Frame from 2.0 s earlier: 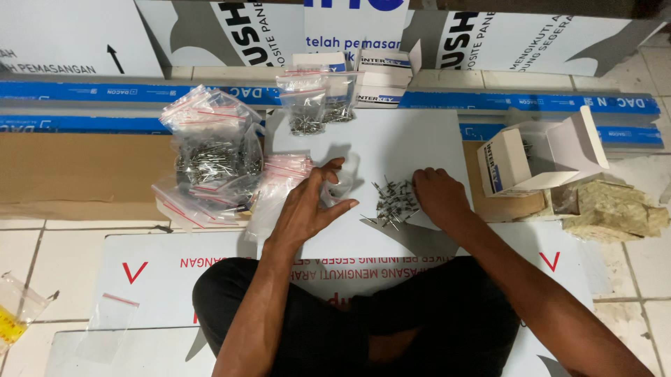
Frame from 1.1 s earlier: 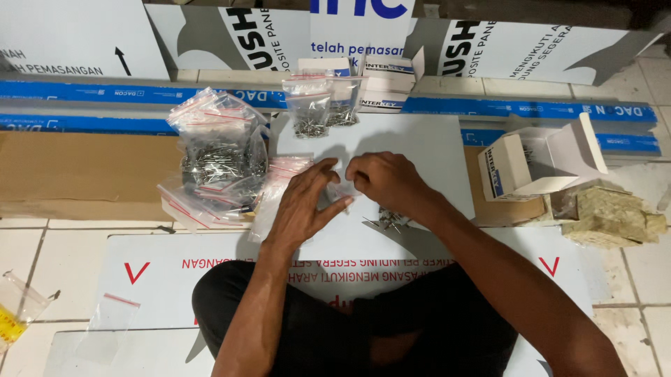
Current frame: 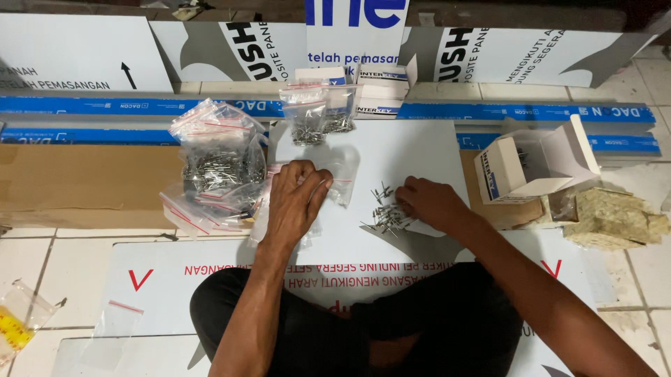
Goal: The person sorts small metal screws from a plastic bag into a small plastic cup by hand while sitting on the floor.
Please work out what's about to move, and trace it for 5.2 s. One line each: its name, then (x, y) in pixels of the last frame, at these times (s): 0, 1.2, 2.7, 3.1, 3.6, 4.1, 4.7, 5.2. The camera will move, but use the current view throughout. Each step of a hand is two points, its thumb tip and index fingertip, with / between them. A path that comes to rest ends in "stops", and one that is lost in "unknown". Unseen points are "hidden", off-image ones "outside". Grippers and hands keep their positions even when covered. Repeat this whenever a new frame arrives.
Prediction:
right hand: (402, 203)/(401, 194) (386, 174)/(385, 175) (393, 169)/(391, 166) (392, 194)/(392, 185) (369, 177)/(368, 167) (350, 180)/(343, 174) (391, 200)/(381, 188) (393, 195)/(394, 188)

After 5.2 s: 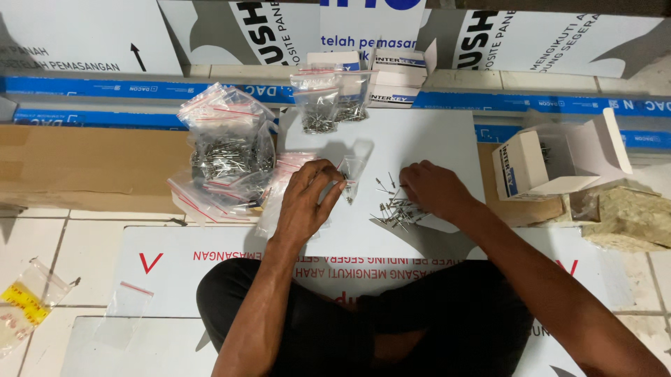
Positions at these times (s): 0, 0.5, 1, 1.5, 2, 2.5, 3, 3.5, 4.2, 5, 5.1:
right hand: (406, 189)/(407, 182) (397, 205)/(394, 199) (389, 171)/(391, 162) (349, 174)/(349, 163) (401, 178)/(403, 176) (383, 181)/(383, 170) (377, 152)/(374, 150) (357, 163)/(354, 149) (377, 179)/(372, 179) (399, 191)/(401, 184) (388, 179)/(391, 172)

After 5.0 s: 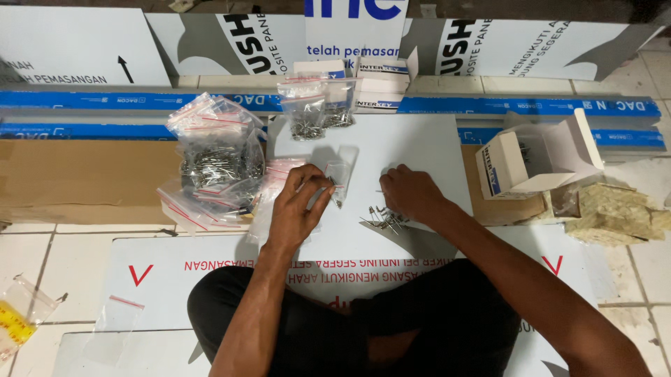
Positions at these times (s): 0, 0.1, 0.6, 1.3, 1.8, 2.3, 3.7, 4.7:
left hand: (332, 188)/(330, 187) (330, 188)/(330, 186) (328, 186)/(328, 184) (334, 188)/(332, 188) (334, 187)/(333, 187) (335, 188)/(334, 187) (340, 187)/(340, 186) (354, 175)/(350, 169)
right hand: (387, 194)/(389, 187) (376, 182)/(378, 175) (337, 176)/(334, 163) (411, 195)/(411, 181) (408, 185)/(407, 175) (407, 182)/(410, 177) (381, 171)/(381, 159) (419, 186)/(418, 179)

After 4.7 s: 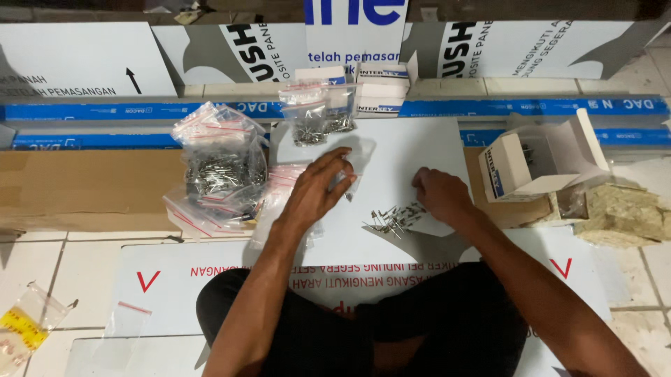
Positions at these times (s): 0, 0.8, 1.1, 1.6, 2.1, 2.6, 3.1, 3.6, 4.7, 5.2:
left hand: (354, 180)/(350, 174) (354, 183)/(344, 159) (359, 188)/(339, 174) (363, 183)/(341, 169) (364, 187)/(341, 146) (366, 191)/(336, 152) (360, 187)/(340, 142) (355, 191)/(337, 149) (342, 184)/(346, 179) (336, 185)/(336, 183)
right hand: (420, 190)/(419, 183) (371, 154)/(364, 150) (428, 195)/(423, 185) (421, 209)/(422, 205) (420, 209)/(421, 203) (401, 174)/(407, 175) (346, 173)/(343, 163) (430, 196)/(427, 185) (379, 156)/(378, 150) (362, 162)/(359, 156)

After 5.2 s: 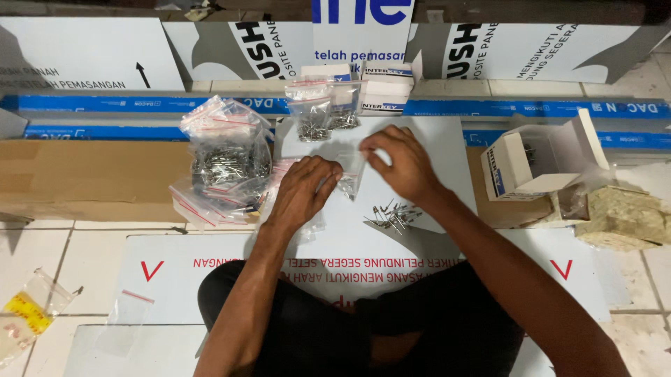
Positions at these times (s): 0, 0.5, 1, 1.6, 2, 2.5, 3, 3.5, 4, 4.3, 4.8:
small clear plastic zip bag: (348, 176) (347, 174) (344, 175) (344, 174) (348, 173) (345, 173) (346, 173) (340, 165) (345, 171) (340, 160) (325, 149)
left hand: (340, 177)/(339, 175) (336, 177)/(340, 175) (335, 177)/(339, 174) (334, 179)/(337, 178) (337, 179)/(338, 177) (336, 177)/(340, 175) (337, 177)/(341, 175) (330, 169)/(331, 169) (337, 175)/(338, 174) (334, 162)/(335, 159) (311, 150)/(312, 148)
right hand: (366, 156)/(363, 150) (379, 213)/(383, 209) (386, 206)/(386, 201) (400, 184)/(397, 181) (444, 137)/(443, 136) (412, 145)/(412, 141) (410, 162)/(412, 159) (397, 180)/(396, 175) (394, 179)/(396, 171) (356, 134)/(357, 120) (376, 143)/(372, 137)

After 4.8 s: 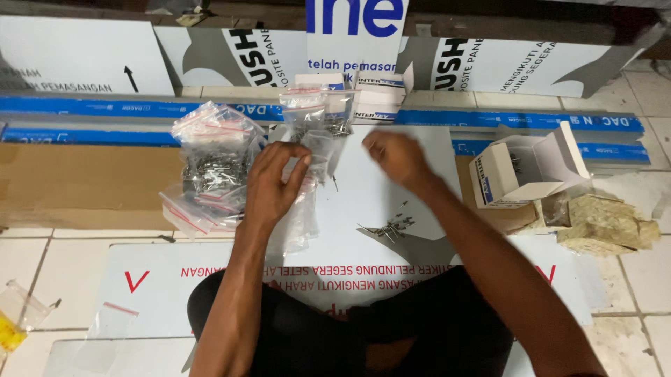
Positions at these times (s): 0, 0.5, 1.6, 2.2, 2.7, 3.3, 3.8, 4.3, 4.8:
small clear plastic zip bag: (322, 157) (329, 174) (345, 183) stops
left hand: (308, 157)/(309, 155) (317, 172)/(318, 170) (338, 185)/(340, 183) stops
right hand: (369, 151)/(366, 146) (357, 174)/(359, 175) (353, 153)/(353, 146) (410, 155)/(416, 151) (406, 197)/(405, 191) (379, 166)/(382, 160) (379, 161)/(378, 163) (407, 216)/(399, 208) (403, 217)/(400, 205)

